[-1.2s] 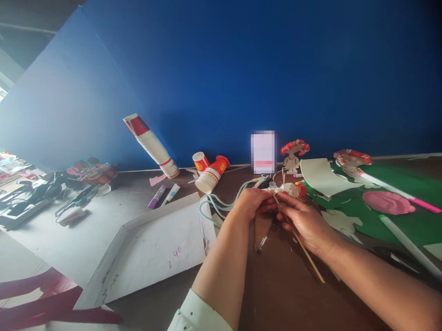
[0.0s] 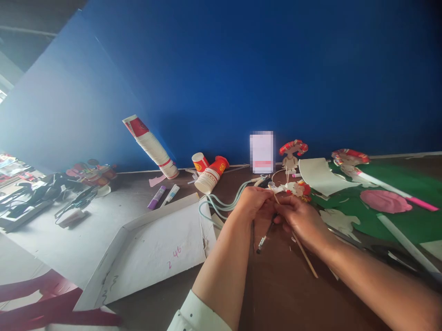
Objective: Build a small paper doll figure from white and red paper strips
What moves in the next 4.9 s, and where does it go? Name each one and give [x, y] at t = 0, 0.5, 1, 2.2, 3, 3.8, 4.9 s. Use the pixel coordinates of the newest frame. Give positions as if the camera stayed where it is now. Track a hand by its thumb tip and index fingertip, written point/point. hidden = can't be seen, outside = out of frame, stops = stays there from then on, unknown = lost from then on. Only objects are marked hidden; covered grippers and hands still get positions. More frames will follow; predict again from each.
right hand: [270, 204]/[273, 203] [272, 203]/[270, 196] [273, 206]/[270, 196] [273, 206]/[269, 199] [273, 206]/[270, 200] [271, 208]/[266, 198] [272, 208]/[267, 191]

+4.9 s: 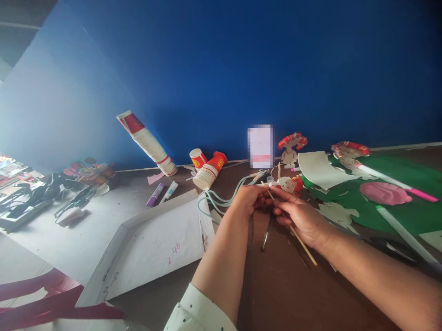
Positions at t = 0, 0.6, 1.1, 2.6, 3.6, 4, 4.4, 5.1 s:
thin wooden stick: [292, 229] [297, 229] [297, 228] [302, 223] [286, 233] [282, 232] [288, 231] [290, 230]
red and white paper doll: [287, 185] [286, 182] [286, 181] [284, 181] [294, 190] [290, 188] [286, 187] [287, 185]
left hand: [269, 186]/[268, 190] [269, 187]/[270, 188] [268, 186]/[271, 187] [271, 183]/[272, 184] [277, 192]/[273, 194] unknown
right hand: [271, 202]/[266, 186] [276, 202]/[269, 186] [275, 199]/[269, 185] [279, 198]/[272, 182] [272, 205]/[263, 193] [267, 207]/[261, 196] [273, 203]/[269, 191] [274, 204]/[271, 185]

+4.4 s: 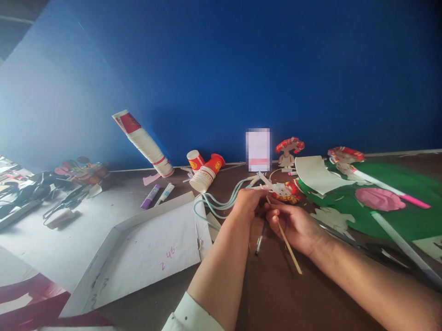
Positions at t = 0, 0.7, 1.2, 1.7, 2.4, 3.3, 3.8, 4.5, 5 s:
thin wooden stick: [285, 236] [286, 235] [287, 234] [287, 234] [293, 232] [290, 233] [288, 234] [291, 234] [293, 232]
red and white paper doll: [283, 191] [284, 189] [281, 187] [280, 186] [283, 183] [284, 178] [283, 177] stops

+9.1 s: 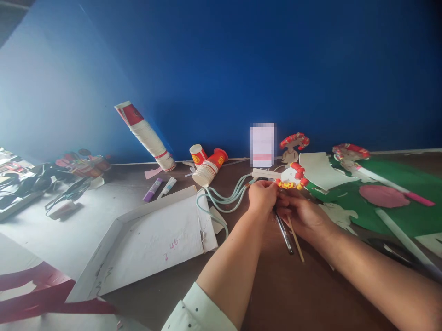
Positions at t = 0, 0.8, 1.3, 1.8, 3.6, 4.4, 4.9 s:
thin wooden stick: [291, 224] [291, 225] [290, 225] [290, 226] [292, 227] [292, 226] [284, 236]
red and white paper doll: [288, 177] [286, 176] [286, 175] [287, 175] [287, 180] [285, 177] [279, 180]
right hand: [277, 196]/[280, 187] [277, 196]/[280, 187] [276, 197]/[278, 186] [276, 196]/[277, 187] [276, 196]/[278, 188] [276, 196]/[278, 188] [267, 205]/[264, 201]

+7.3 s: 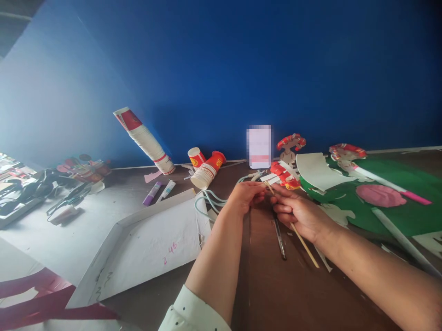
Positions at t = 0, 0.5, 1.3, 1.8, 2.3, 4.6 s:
red and white paper doll: [282, 177] [287, 174] [300, 168] [298, 170] [289, 170] [265, 178]
left hand: [270, 184]/[268, 185] [270, 182]/[268, 184] [273, 179]/[272, 177] [272, 176]/[270, 180] [270, 180]/[268, 181] unknown

